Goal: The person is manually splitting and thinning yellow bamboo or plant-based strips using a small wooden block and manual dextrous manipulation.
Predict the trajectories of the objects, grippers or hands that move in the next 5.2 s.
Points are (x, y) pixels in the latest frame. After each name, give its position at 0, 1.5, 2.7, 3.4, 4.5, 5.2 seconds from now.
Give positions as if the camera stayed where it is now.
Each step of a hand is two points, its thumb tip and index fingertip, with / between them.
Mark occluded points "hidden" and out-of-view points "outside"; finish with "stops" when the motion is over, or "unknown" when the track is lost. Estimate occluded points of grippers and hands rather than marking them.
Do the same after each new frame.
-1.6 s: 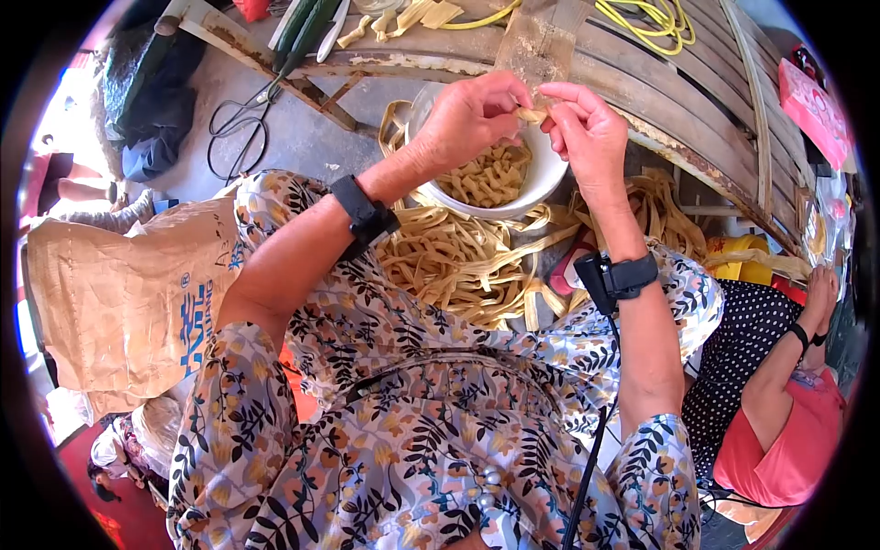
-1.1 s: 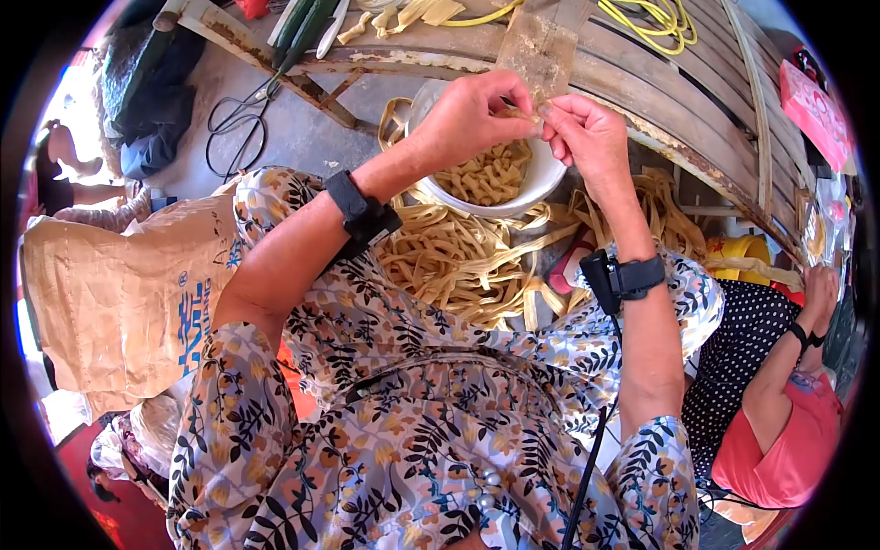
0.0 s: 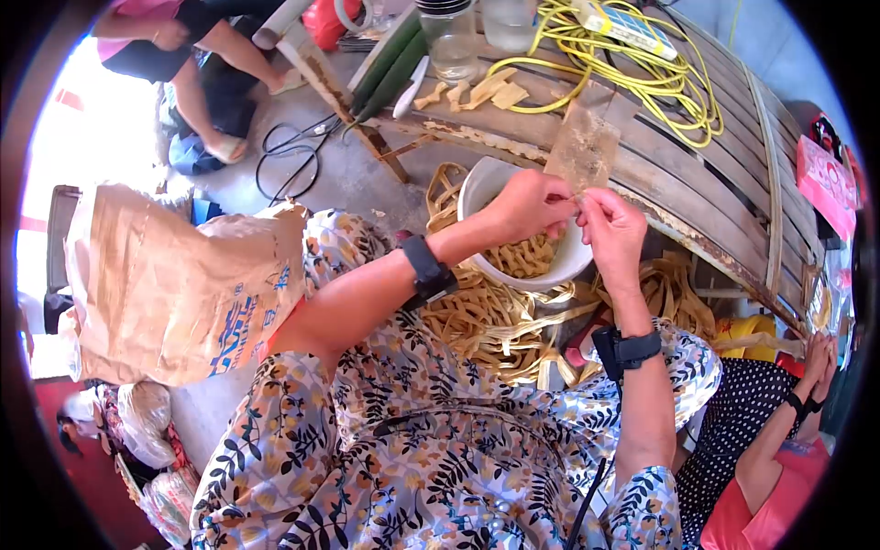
long flat yellow strip: hidden hidden (498, 315) (561, 223) (573, 209) (582, 215)
left hand: (575, 211)/(569, 217) (535, 233)/(532, 234) (494, 302)/(507, 288) (555, 250)/(564, 212) (561, 214)/(562, 238) (567, 200)/(574, 201)
right hand: (585, 198)/(578, 199) (509, 344)/(508, 327) (523, 315)/(518, 299) (608, 238)/(600, 226) (590, 237)/(566, 232) (575, 224)/(580, 213)

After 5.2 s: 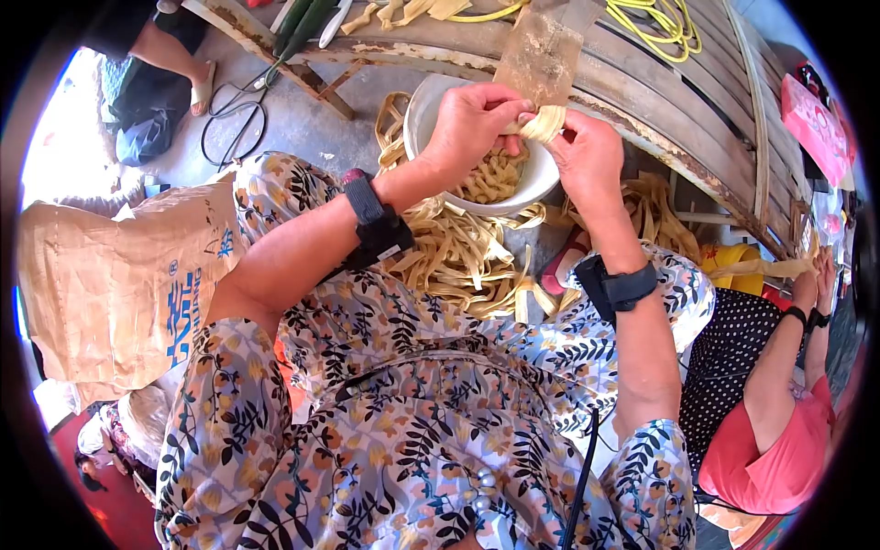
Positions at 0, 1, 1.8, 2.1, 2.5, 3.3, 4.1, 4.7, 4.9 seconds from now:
long flat yellow strip: (542, 124) (550, 131) (539, 139) (547, 119) (545, 104) (542, 94) (546, 12) (467, 57) (552, 83)
short knotted yellow strip: hidden hidden hidden hidden hidden hidden hidden (574, 73) (530, 162)
left hand: (522, 106)/(531, 108) (527, 132)/(537, 147) (515, 137)/(516, 161) (527, 126)/(529, 145) (552, 112)/(553, 129) (531, 99)/(526, 123) (523, 10)/(524, 22) (509, 36)/(513, 34) (539, 90)/(541, 75)
right hand: (534, 134)/(540, 121) (587, 111)/(579, 103) (560, 115)/(551, 118) (584, 90)/(579, 102) (557, 90)/(548, 97) (572, 86)/(566, 82) (598, 24)/(595, 27) (571, 89)/(573, 83) (604, 64)/(600, 56)

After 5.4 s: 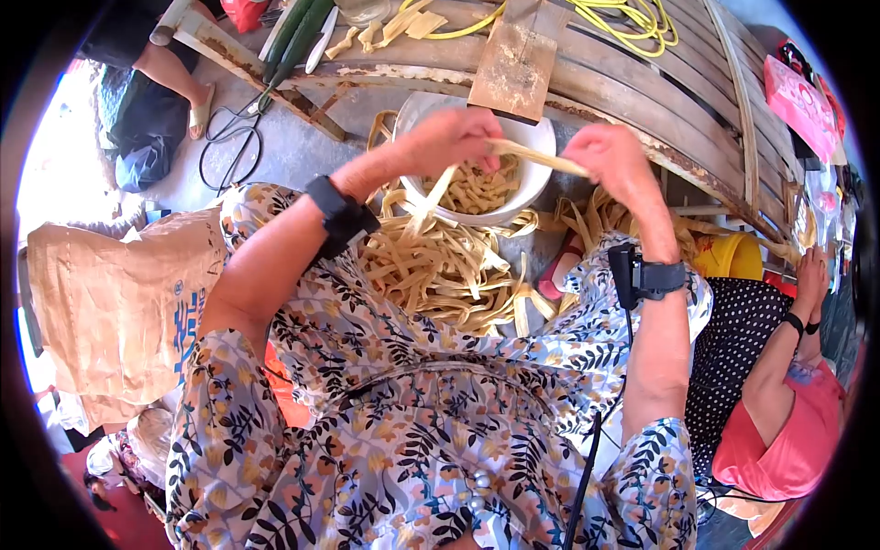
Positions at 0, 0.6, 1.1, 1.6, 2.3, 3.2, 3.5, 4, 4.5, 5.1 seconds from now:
long flat yellow strip: (516, 150) (554, 134) (532, 139) (522, 135) (519, 136) (513, 133) (518, 106) (486, 38) (439, 97) (437, 156)
short knotted yellow strip: hidden hidden hidden hidden hidden hidden hidden hidden (575, 45) (501, 166)
left hand: (495, 149)/(499, 148) (525, 112)/(528, 140) (522, 128)/(537, 151) (533, 147)/(511, 156) (509, 138)/(510, 159) (499, 131)/(497, 153) (501, 106)/(497, 130) (521, 24)/(518, 37) (500, 31)/(502, 42) (499, 129)/(497, 136)
right hand: (570, 155)/(569, 154) (544, 165)/(510, 146) (524, 141)/(528, 109) (523, 146)/(520, 142) (549, 127)/(552, 120) (537, 123)/(534, 124) (553, 98)/(551, 98) (566, 26)/(564, 33) (570, 45)/(565, 51) (532, 151)/(537, 147)

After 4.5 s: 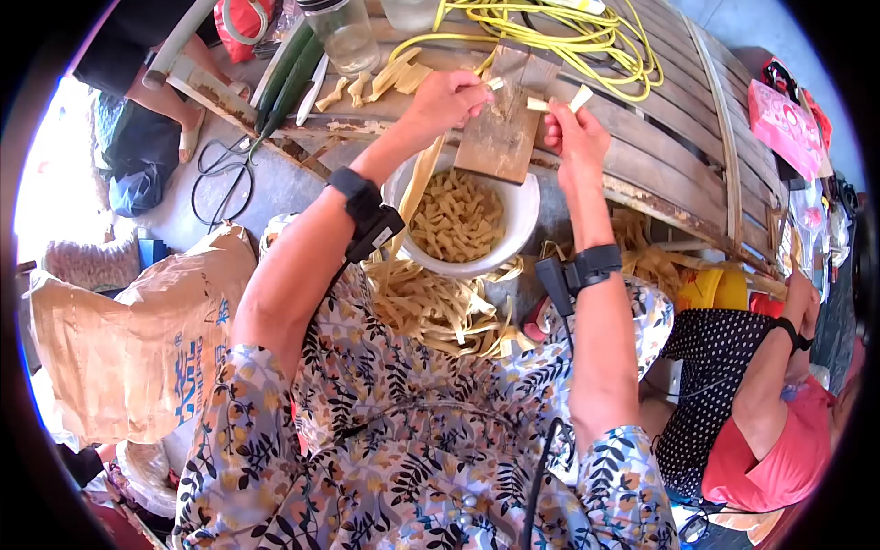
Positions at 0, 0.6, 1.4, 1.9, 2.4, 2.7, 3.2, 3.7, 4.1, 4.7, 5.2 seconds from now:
long flat yellow strip: (429, 158) (427, 219) (540, 237) (499, 260) (510, 232) (490, 234) (497, 222) (510, 206) (499, 215) (492, 193) (471, 212)
short knotted yellow strip: (560, 104) (486, 228) hidden hidden hidden hidden hidden hidden hidden hidden hidden
left hand: (488, 92)/(489, 102) (485, 193)/(483, 199) (504, 235)/(516, 225) (504, 242)/(502, 245) (548, 193)/(542, 242) (496, 217)/(516, 240) (502, 212)/(497, 227) (501, 201)/(508, 224) (489, 212)/(489, 230) (479, 192)/(477, 212) (522, 196)/(524, 191)
right hand: (555, 102)/(549, 107) (516, 211)/(520, 204) (540, 193)/(533, 209) (492, 286)/(479, 293) (555, 213)/(540, 182) (482, 230)/(471, 213) (494, 218)/(500, 217) (552, 179)/(551, 164) (513, 206)/(508, 195) (538, 169)/(525, 177) (533, 165)/(528, 169)

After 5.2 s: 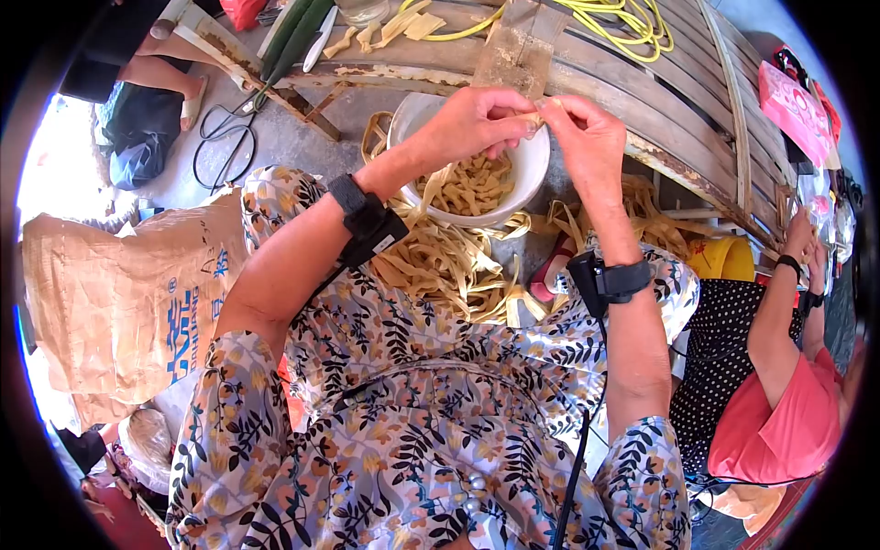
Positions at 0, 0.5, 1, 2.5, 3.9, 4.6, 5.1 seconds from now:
long flat yellow strip: (481, 148) (475, 164) (481, 151) (389, 112) (507, 164) (440, 203) (525, 136)
left hand: (536, 130)/(537, 129) (542, 116)/(549, 133) (522, 130)/(524, 147) (444, 26)/(444, 33) (517, 149)/(543, 172) (526, 133)/(515, 132) (523, 136)/(525, 157)
right hand: (546, 102)/(542, 108) (571, 86)/(551, 92) (544, 104)/(543, 97) (572, 61)/(572, 62) (504, 155)/(499, 133) (521, 144)/(515, 140) (586, 111)/(579, 104)

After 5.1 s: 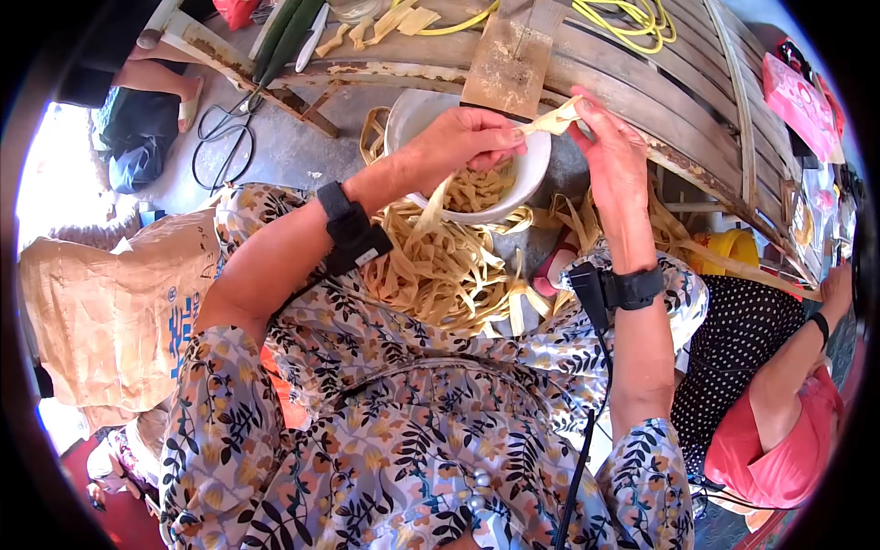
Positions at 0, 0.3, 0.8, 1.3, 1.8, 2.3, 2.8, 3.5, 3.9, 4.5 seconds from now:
long flat yellow strip: (523, 132) (524, 132) (512, 130) (504, 119) (467, 151) (448, 179) (460, 155) (432, 65) (432, 69) (411, 104)
left hand: (520, 132)/(523, 153) (517, 132)/(517, 158) (507, 134)/(510, 157) (521, 117)/(524, 130) (528, 103)/(533, 114) (538, 107)/(538, 119) (517, 116)/(519, 105) (487, 14)/(480, 35) (480, 15)/(477, 32) (455, 26)/(464, 45)
right hand: (585, 105)/(578, 98) (588, 102)/(578, 95) (540, 117)/(537, 117) (553, 87)/(549, 89) (557, 87)/(549, 91) (565, 76)/(555, 78) (513, 108)/(513, 107) (585, 29)/(582, 37) (574, 28)/(569, 35) (573, 50)/(571, 57)

